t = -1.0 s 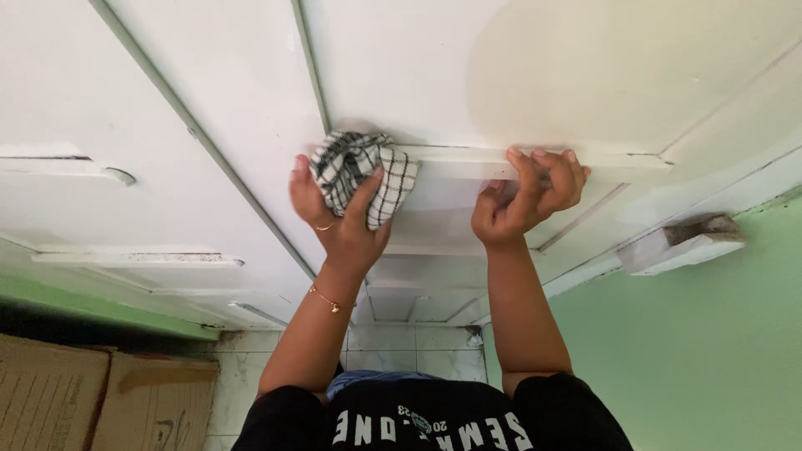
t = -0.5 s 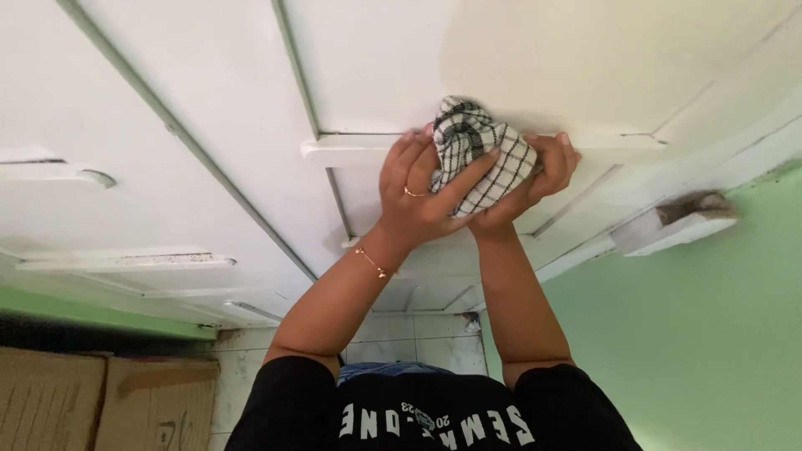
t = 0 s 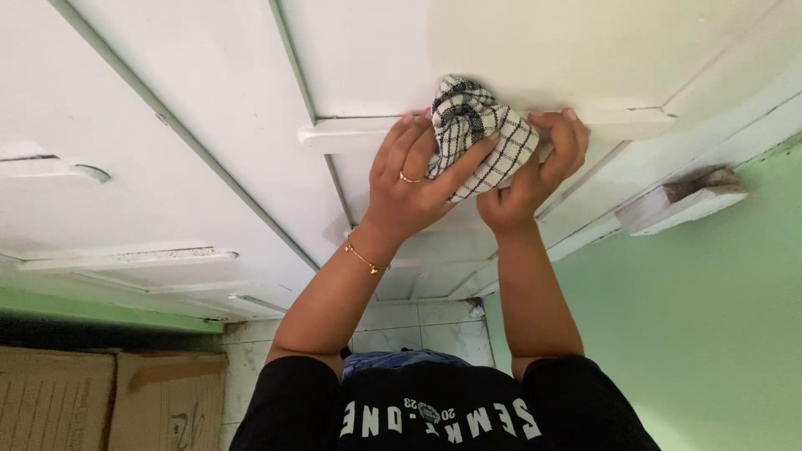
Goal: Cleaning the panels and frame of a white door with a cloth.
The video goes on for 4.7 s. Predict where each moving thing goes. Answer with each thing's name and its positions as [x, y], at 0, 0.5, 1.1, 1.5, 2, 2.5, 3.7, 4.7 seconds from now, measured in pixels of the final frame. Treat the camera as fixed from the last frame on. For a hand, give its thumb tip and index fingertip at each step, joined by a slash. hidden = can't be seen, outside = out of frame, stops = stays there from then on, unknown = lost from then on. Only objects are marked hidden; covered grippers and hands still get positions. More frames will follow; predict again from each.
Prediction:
black and white checkered cloth: [480, 135] [475, 137] [471, 138] [473, 139] [496, 145] [685, 119] [622, 118] [635, 127]
left hand: [466, 153]/[491, 136] [466, 154]/[489, 137] [466, 157]/[487, 142] [481, 164]/[482, 136] [486, 205]/[470, 132] [467, 146]/[487, 119] [463, 159]/[498, 131] [462, 171]/[477, 128]
right hand: [492, 151]/[512, 123] [521, 154]/[560, 113] [498, 177]/[510, 125] [496, 163]/[512, 126] [515, 140]/[540, 122] [481, 149]/[514, 100] [558, 139]/[587, 126] [582, 133]/[612, 123]

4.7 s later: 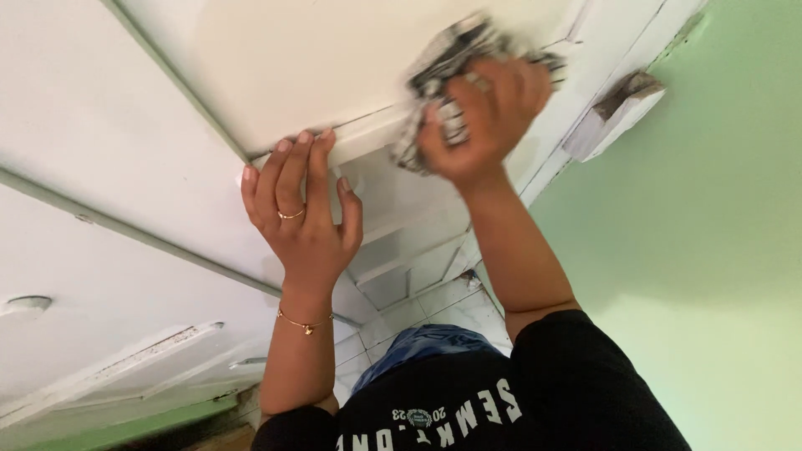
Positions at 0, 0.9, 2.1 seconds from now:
black and white checkered cloth: [470, 85] [424, 90] [466, 78]
left hand: [336, 181]/[326, 138] [339, 169]/[328, 131] [326, 166]/[322, 133]
right hand: [428, 107]/[448, 89] [390, 110]/[409, 95] [430, 88]/[451, 75]

